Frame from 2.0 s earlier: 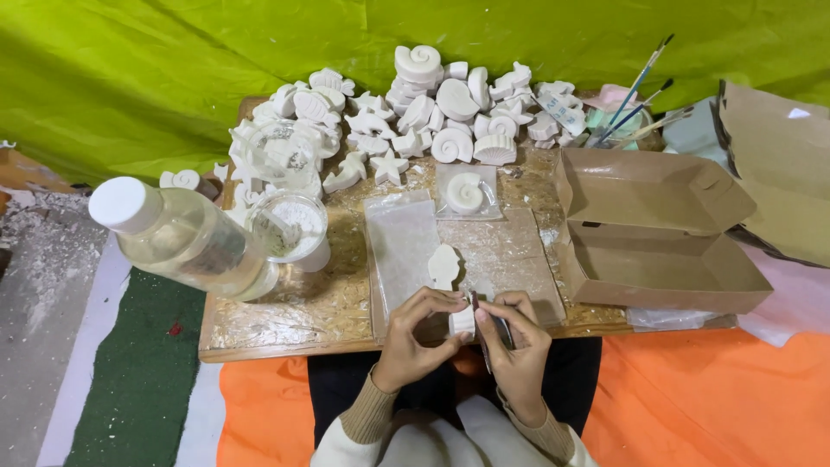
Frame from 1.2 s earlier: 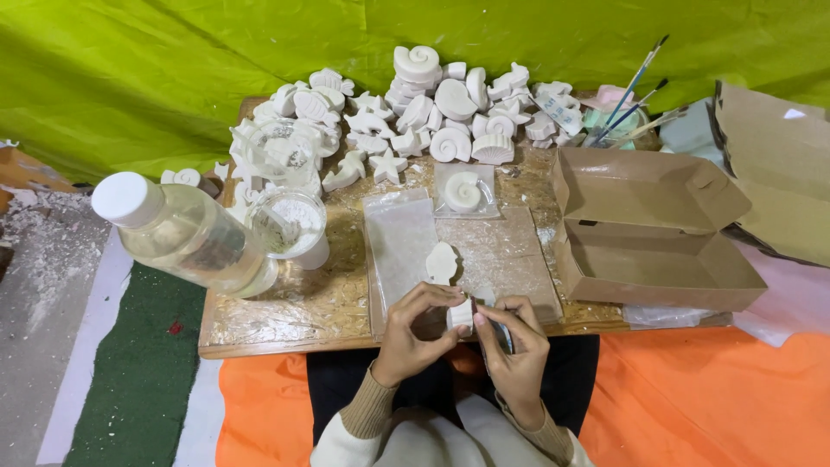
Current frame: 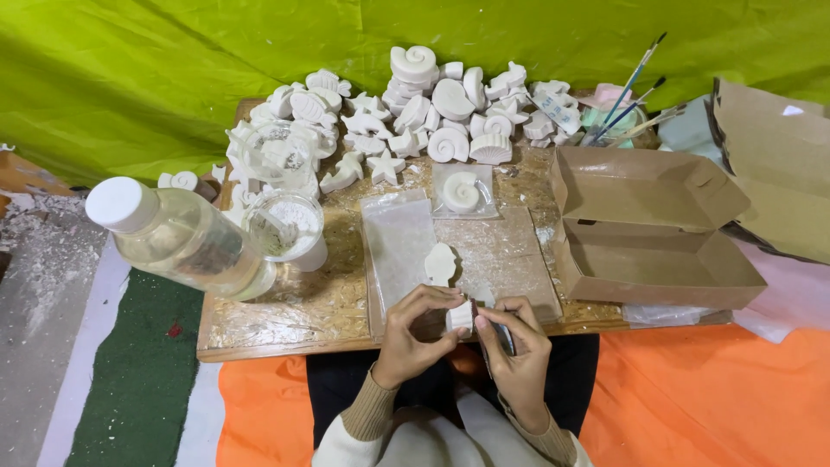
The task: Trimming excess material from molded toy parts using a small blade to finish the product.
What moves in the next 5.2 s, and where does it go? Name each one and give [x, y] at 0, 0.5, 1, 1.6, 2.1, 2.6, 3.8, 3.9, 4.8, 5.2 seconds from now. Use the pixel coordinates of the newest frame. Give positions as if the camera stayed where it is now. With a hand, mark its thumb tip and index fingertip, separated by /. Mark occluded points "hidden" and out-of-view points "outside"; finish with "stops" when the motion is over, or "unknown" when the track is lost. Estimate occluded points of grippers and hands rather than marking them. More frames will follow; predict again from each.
left hand: [464, 334]/[462, 306] [463, 334]/[462, 305] [462, 335]/[461, 308] [464, 333]/[461, 302] [467, 339]/[464, 304] [468, 337]/[463, 302] [466, 328]/[459, 292] [466, 328]/[459, 293] [468, 325]/[458, 288] [461, 316]/[452, 282]
right hand: [476, 324]/[475, 312] [475, 322]/[473, 311] [473, 319]/[473, 307] [495, 317]/[490, 306] [485, 327]/[483, 311] [481, 326]/[477, 311] [481, 345]/[477, 328] [480, 331]/[480, 311] [484, 334]/[485, 317] [481, 342]/[485, 328]

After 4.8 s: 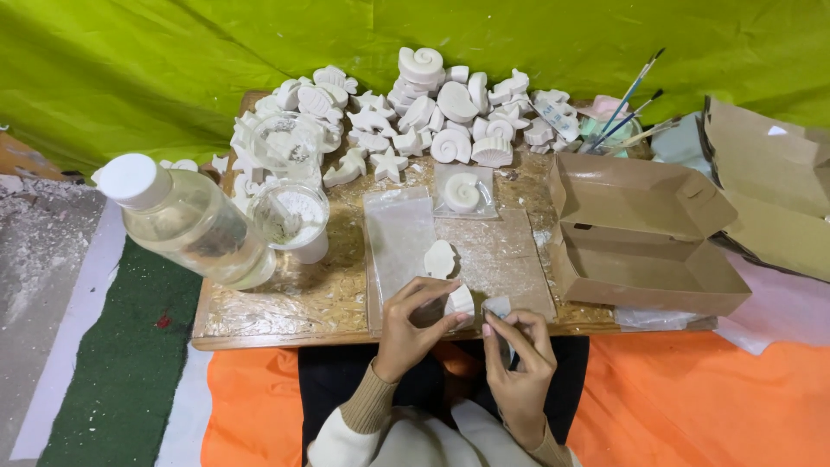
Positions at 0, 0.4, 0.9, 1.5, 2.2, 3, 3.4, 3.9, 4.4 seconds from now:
small folded sandpaper piece: [502, 331] [487, 335] [476, 329] [483, 330] [488, 341] [482, 342] [480, 342] [493, 332] [498, 327]
left hand: [469, 320]/[460, 284] [463, 312]/[454, 278] [456, 305]/[458, 285] [463, 332]/[461, 288] [466, 334]/[460, 287] [467, 335]/[462, 286] [467, 334]/[460, 287] [464, 338]/[458, 297] [462, 337]/[456, 301]
right hand: [485, 330]/[486, 313] [481, 338]/[486, 324] [481, 326]/[483, 311] [475, 328]/[474, 311] [475, 344]/[475, 325] [472, 344]/[475, 331] [470, 345]/[473, 331] [482, 329]/[482, 313] [486, 334]/[481, 320]

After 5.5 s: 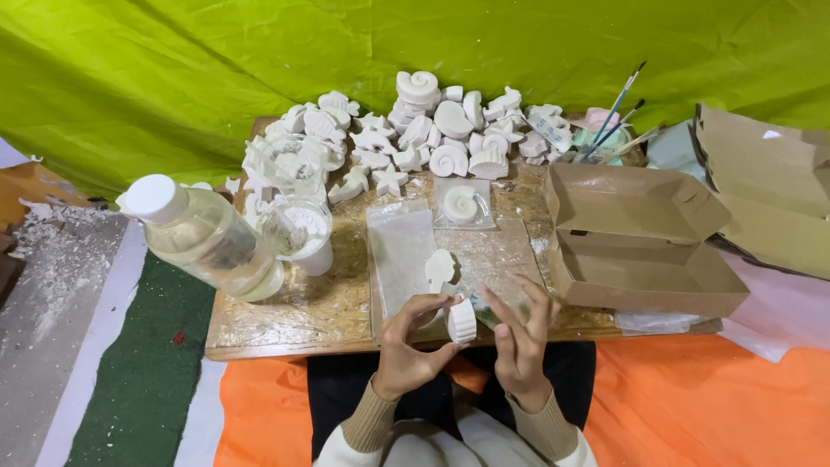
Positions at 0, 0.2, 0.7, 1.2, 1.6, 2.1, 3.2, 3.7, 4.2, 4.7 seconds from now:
white ridged plaster shell piece: [462, 320] [462, 323] [460, 320] [454, 317] [451, 311] [448, 314] [443, 313] [447, 317] [456, 323] [468, 329]
small folded sandpaper piece: [481, 306] [477, 301] [477, 301] [479, 302] [479, 314] [483, 309] [475, 309] [474, 306] [476, 308] [453, 296]
left hand: [464, 347]/[448, 298] [460, 349]/[448, 299] [468, 349]/[441, 294] [465, 344]/[442, 300] [461, 336]/[442, 296] [455, 330]/[438, 294] [449, 326]/[429, 302] [437, 318]/[427, 306] [465, 352]/[439, 299] [464, 357]/[459, 312]
right hand: [499, 320]/[481, 286] [488, 336]/[463, 306] [490, 352]/[473, 312] [497, 345]/[482, 304] [484, 364]/[464, 325] [488, 351]/[479, 311] [471, 358]/[462, 329] [481, 346]/[478, 309] [511, 330]/[480, 336] [473, 336]/[470, 304]

